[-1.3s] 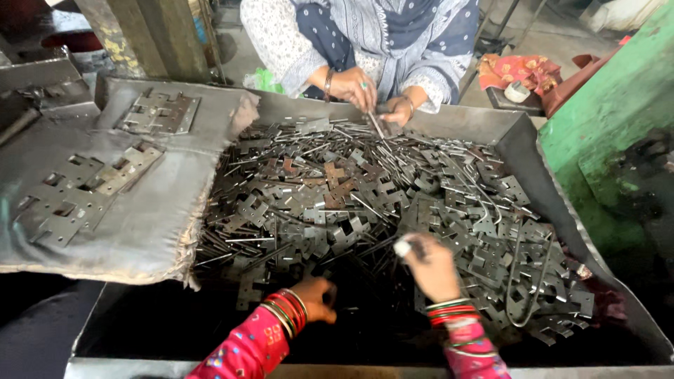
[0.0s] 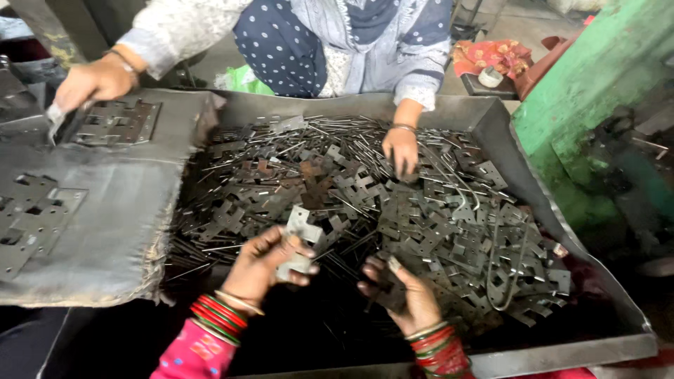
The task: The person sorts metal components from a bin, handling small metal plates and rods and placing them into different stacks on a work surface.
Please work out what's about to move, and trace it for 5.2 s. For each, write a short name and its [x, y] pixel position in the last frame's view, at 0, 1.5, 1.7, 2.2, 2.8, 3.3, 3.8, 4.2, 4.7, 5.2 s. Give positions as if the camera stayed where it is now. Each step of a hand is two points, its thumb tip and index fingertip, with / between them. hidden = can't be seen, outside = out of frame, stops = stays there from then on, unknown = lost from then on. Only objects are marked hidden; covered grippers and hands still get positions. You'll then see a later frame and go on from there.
notched steel hinge plate: [297, 244] [109, 212] [109, 212] [109, 212] [109, 212] hidden hidden hidden hidden hidden
notched steel hinge plate: [388, 286] [89, 206] [89, 206] [89, 206] [89, 206] hidden hidden hidden hidden hidden
notched steel hinge plate: hidden [448, 277] [480, 252] [454, 252] [431, 252] [357, 272] [154, 177] [70, 214] stops
notched steel hinge plate: hidden hidden hidden [311, 249] [306, 261] [349, 273] [149, 177] [89, 215] stops
notched steel hinge plate: hidden hidden hidden hidden hidden hidden hidden hidden [296, 217] [322, 267]
left hand: [289, 244]/[299, 240] [300, 250]/[300, 237] [317, 239]/[316, 228] [299, 236]/[312, 244] [300, 255]/[304, 246] [339, 304]/[339, 269] [140, 213]/[140, 184] [226, 224]/[216, 203] [302, 250]/[309, 229] [300, 255]/[307, 246]
right hand: [397, 263]/[382, 258] [477, 268]/[456, 262] [490, 268]/[489, 240] [390, 284]/[383, 276] [409, 257]/[411, 246] [359, 277]/[350, 265] [396, 303]/[398, 277] [433, 262]/[429, 251] [416, 265]/[407, 260] [392, 286]/[383, 271]

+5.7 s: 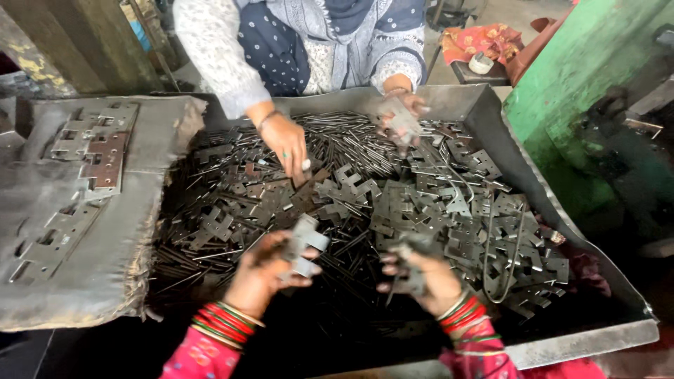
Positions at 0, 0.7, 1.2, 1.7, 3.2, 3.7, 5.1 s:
notched steel hinge plate: [302, 247] [206, 199] outside outside stops
notched steel hinge plate: [406, 272] [208, 199] outside outside stops
notched steel hinge plate: hidden hidden hidden hidden [321, 261] [83, 203] [72, 233]
notched steel hinge plate: hidden hidden hidden [497, 258] [322, 261] [87, 202] [51, 230]
notched steel hinge plate: hidden hidden hidden hidden hidden [431, 235] [349, 286]
thin steel hinge pin: hidden hidden [417, 283] [501, 267] hidden hidden hidden
left hand: [288, 262]/[296, 236] [223, 228]/[224, 204] [46, 188]/[13, 173] [225, 277]/[223, 276] [312, 278]/[313, 251] [94, 212]/[65, 190] [230, 295]/[230, 261]
right hand: [411, 238]/[395, 245] [419, 323]/[417, 302] [426, 296]/[426, 271] [523, 255]/[490, 247] [393, 271]/[407, 259] [432, 252]/[421, 234] [370, 295]/[361, 282]

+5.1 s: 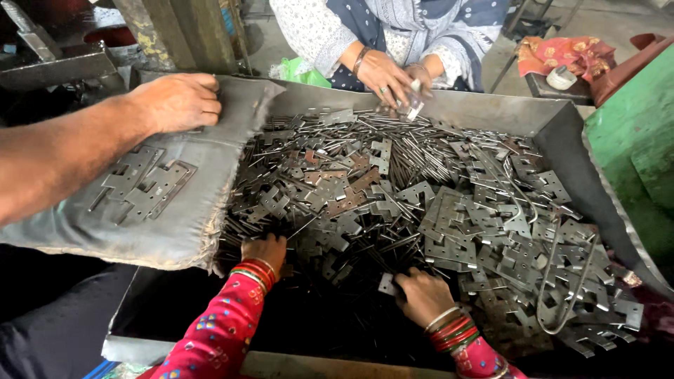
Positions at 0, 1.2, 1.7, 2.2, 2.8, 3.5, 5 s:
notched steel hinge plate: [390, 285] [243, 150] [118, 173] [132, 170] stops
notched steel hinge plate: hidden hidden hidden [471, 222] [427, 263] [401, 287] [99, 166]
left hand: [276, 274]/[280, 242] [233, 194]/[228, 175] [180, 144]/[169, 147] [319, 250]/[321, 239] [336, 250]/[332, 245] [381, 277]/[376, 275] [316, 264]/[321, 246]
right hand: [410, 297]/[403, 283] [353, 275]/[345, 256] [363, 297]/[343, 268] [498, 256]/[492, 242] [387, 295]/[377, 278] [406, 262]/[387, 265] [493, 246]/[474, 238]

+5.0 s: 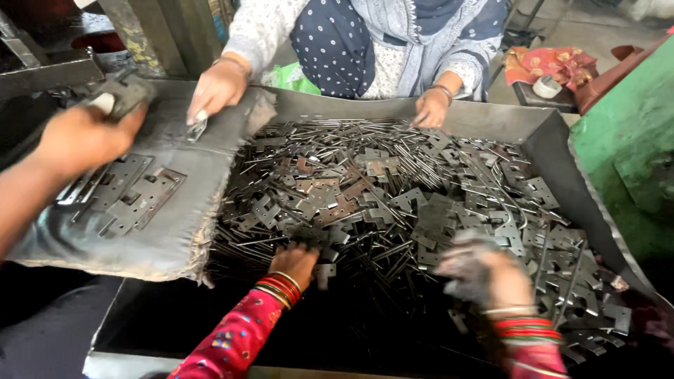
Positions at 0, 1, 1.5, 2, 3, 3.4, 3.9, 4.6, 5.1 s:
notched steel hinge plate: [469, 268] [386, 294] [236, 167] [140, 202] stops
notched steel hinge plate: hidden hidden hidden hidden [323, 250] [365, 282] [321, 201] [177, 164] [177, 164]
notched steel hinge plate: hidden hidden hidden [466, 236] [451, 241] [373, 281] [321, 201] [163, 161] [163, 161]
notched steel hinge plate: hidden hidden hidden hidden hidden hidden hidden [506, 229] [391, 268]
left hand: [305, 274]/[311, 256] [377, 316]/[378, 276] [222, 204]/[220, 181] [294, 247]/[297, 236] [326, 239]/[321, 229] [375, 292]/[370, 264] [310, 233]/[312, 215] [318, 225]/[317, 217] [332, 239]/[322, 238]
right hand: [482, 255]/[463, 247] [392, 281]/[381, 277] [442, 248]/[439, 232] [490, 244]/[484, 236] [427, 249]/[428, 249] [375, 263]/[359, 261] [420, 247]/[425, 231] [512, 269]/[509, 248] [383, 276]/[394, 268]

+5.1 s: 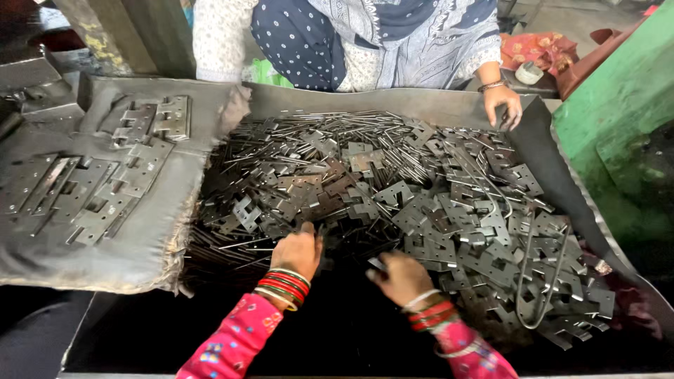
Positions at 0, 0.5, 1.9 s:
notched steel hinge plate: [379, 265] [444, 241] [97, 111]
notched steel hinge plate: [314, 228] [303, 223] [97, 111]
left hand: [318, 238]/[307, 237] [303, 233]/[298, 224] [96, 121]/[92, 120]
right hand: [371, 274]/[382, 265] [441, 234]/[436, 235] [469, 246]/[471, 238]

